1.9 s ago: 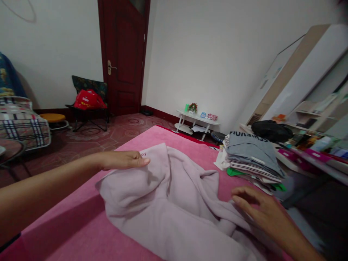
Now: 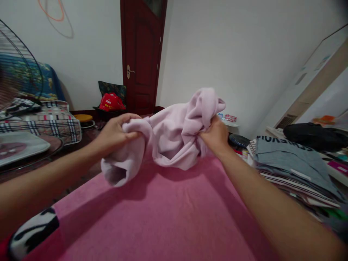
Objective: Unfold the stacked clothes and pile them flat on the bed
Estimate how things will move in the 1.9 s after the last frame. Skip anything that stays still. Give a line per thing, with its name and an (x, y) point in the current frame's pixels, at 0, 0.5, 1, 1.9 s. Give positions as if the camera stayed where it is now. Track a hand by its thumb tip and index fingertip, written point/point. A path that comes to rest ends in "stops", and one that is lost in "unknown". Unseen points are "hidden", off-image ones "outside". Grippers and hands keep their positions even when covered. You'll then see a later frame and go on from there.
pale pink sweatshirt: (169, 136) (163, 155) stops
left hand: (142, 138)/(144, 126) (157, 170)/(158, 153) stops
right hand: (199, 134)/(204, 122) (191, 182)/(193, 165) (201, 204)/(199, 188) (203, 202)/(200, 189)

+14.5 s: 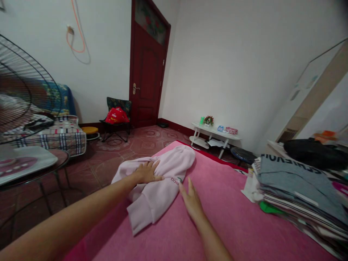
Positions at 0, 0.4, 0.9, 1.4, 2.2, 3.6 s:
pale pink sweatshirt: (160, 178) (158, 182) (155, 183) (146, 187) (165, 180) (157, 184)
left hand: (164, 176)/(160, 158) (163, 175)/(158, 162) (142, 170)/(138, 169) (154, 153)/(151, 154) (179, 156)/(175, 154) (201, 186)/(200, 176)
right hand: (176, 188)/(182, 176) (162, 213)/(168, 186) (160, 218)/(163, 188) (157, 214)/(157, 197) (152, 217)/(162, 191) unknown

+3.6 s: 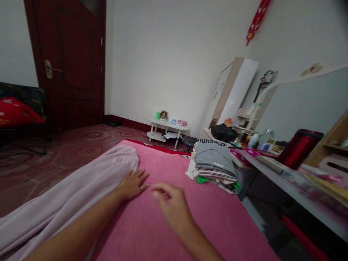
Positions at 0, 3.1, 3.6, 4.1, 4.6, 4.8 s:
grey shirt with black lettering: (214, 155) outside outside (80, 181) (95, 181) (117, 169)
left hand: (148, 184)/(148, 174) outside/(117, 208) unknown

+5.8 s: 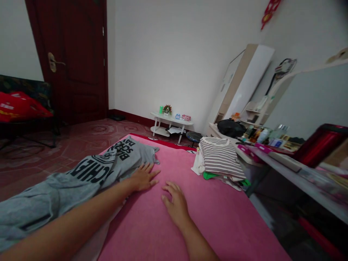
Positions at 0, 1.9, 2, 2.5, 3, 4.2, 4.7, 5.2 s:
striped long-sleeve top: (220, 157) (154, 213) (155, 228) (170, 164) outside (155, 231) (109, 148) (106, 166)
left hand: (156, 179)/(160, 170) (151, 202)/(158, 192) outside/(166, 260) unknown
right hand: (165, 197)/(162, 189) (175, 225)/(165, 211) (172, 214)/(163, 193) (254, 193)/(257, 193) (247, 250)/(247, 246) (219, 244)/(211, 215) (188, 141)/(193, 128) (223, 166)/(231, 161)

